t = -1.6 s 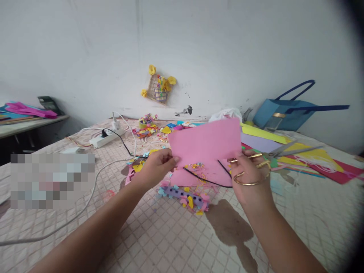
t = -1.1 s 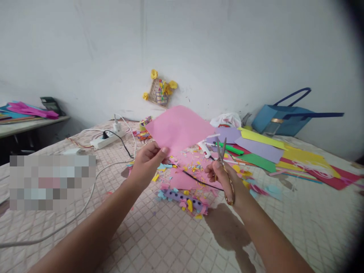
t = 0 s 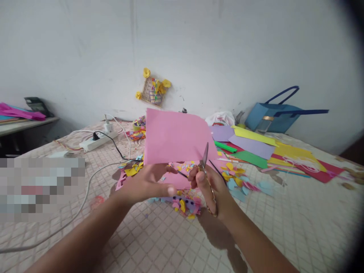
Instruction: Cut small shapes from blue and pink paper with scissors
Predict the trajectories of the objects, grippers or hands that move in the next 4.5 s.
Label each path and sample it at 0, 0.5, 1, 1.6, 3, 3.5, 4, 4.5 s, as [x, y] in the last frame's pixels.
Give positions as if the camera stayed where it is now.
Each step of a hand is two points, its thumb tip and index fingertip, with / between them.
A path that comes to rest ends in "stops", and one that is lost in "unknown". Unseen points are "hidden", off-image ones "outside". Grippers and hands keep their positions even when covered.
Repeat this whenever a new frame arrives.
gold-handled scissors: [205, 173] [190, 187] [192, 188] [194, 188] [192, 197] [190, 195] stops
large pink paper sheet: [176, 138] [162, 153] [167, 155] [174, 157] [150, 150] [149, 149] [150, 150] [151, 152]
left hand: [178, 189]/[183, 167] [183, 167]/[181, 177] [182, 172]/[183, 182] [186, 175]/[190, 182] [150, 168]/[149, 166] [151, 167]/[154, 159] [152, 167]/[154, 162] [154, 169]/[154, 168]
right hand: [196, 172]/[193, 179] [176, 190]/[182, 191] [176, 194]/[183, 194] [181, 192]/[180, 191] [180, 204]/[184, 206] [178, 203]/[187, 206] [179, 199]/[189, 206] [180, 201]/[195, 205]

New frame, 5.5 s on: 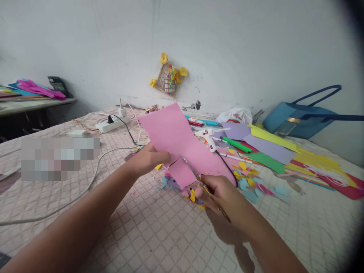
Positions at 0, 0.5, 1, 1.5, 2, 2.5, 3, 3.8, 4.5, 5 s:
gold-handled scissors: [203, 185] [202, 182] [202, 181] [202, 181] [207, 176] [222, 166] [232, 163] [223, 163] [222, 163] [216, 166]
large pink paper sheet: [171, 133] [173, 134] [173, 135] [173, 140] [161, 132] [161, 147] stops
small pink paper piece: hidden hidden hidden hidden [168, 152] [185, 167] [201, 172] [196, 175] [197, 178] [195, 180]
left hand: [171, 160]/[173, 158] [175, 158]/[173, 156] [174, 158]/[171, 155] [176, 159]/[176, 163] [167, 143]/[166, 145] [186, 161]/[186, 155] [198, 169]/[196, 166] [199, 170]/[196, 170] [197, 173]/[199, 170] [196, 178]/[189, 183]
right hand: [192, 188]/[205, 199] [192, 187]/[204, 198] [192, 188]/[204, 198] [192, 189]/[201, 199] [196, 182]/[208, 190] [202, 171]/[211, 176] [213, 162]/[209, 171] [200, 174]/[208, 174] [199, 178]/[210, 177] [201, 180]/[207, 179]

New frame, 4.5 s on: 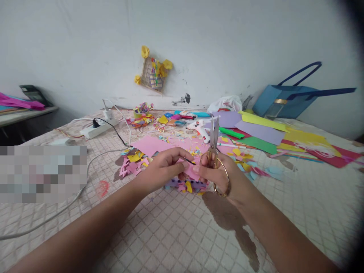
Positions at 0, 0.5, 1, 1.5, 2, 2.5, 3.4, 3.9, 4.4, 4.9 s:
gold-handled scissors: [214, 152] [208, 156] [222, 150] [213, 152] [218, 152] [240, 144] [200, 171] stops
small pink paper piece: [191, 171] [188, 172] [193, 165] [188, 170] [192, 174] [198, 159] [184, 150] stops
left hand: [189, 165]/[191, 162] [189, 171]/[183, 177] [188, 157]/[186, 165] [190, 167]/[185, 171] [195, 174]/[189, 178] [195, 168]/[189, 174] [183, 150]/[182, 157] [184, 153]/[182, 160] [184, 152]/[182, 160] [185, 156]/[183, 162]
right hand: [192, 170]/[203, 167] [194, 172]/[201, 170] [199, 164]/[207, 161] [192, 167]/[200, 164] [193, 164]/[203, 160] [209, 151]/[219, 151] [186, 178]/[201, 178] stops

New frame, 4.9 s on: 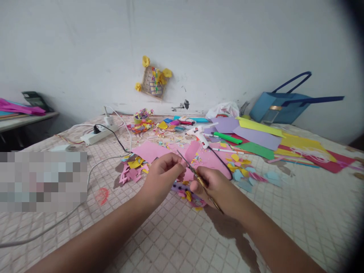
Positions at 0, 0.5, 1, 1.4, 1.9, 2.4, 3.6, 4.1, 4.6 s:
small pink paper piece: [185, 157] [182, 152] [178, 155] [179, 155] [179, 157] [178, 157] [182, 164] [186, 166] [179, 155]
left hand: [185, 164]/[183, 169] [187, 167]/[185, 172] [180, 162]/[180, 167] [182, 161]/[180, 171] [186, 164]/[183, 170] [181, 162]/[181, 166] [187, 166]/[185, 171] [189, 169]/[188, 175] [177, 158]/[171, 138]

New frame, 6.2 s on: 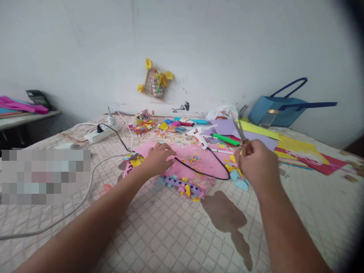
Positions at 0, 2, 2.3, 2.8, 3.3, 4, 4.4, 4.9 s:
gold-handled scissors: hidden [217, 160] [202, 172] [197, 181] [197, 177] stops
small pink paper piece: [169, 155] [180, 159] [172, 151] [181, 163] [184, 162] [186, 164] stops
left hand: [174, 161]/[177, 157] [186, 159]/[182, 166] [177, 148]/[176, 156] [186, 158]/[182, 166] [187, 159]/[183, 166] [186, 160]/[184, 166] [186, 161]/[184, 167] [187, 162]/[186, 169]

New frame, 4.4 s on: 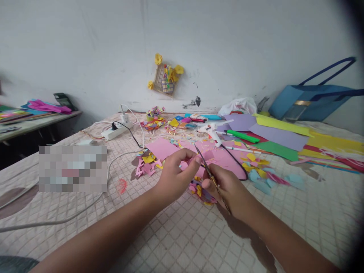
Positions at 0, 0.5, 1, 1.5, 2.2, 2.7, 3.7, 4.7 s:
small pink paper piece: [201, 163] [201, 163] [202, 163] [201, 163] [201, 165] [202, 166] [201, 166] [207, 167]
left hand: [200, 159]/[197, 166] [201, 160]/[200, 167] [204, 165]/[201, 172] [201, 161]/[199, 165] [200, 160]/[198, 167] [198, 160]/[198, 164] [199, 159]/[198, 165] [204, 162]/[202, 167]

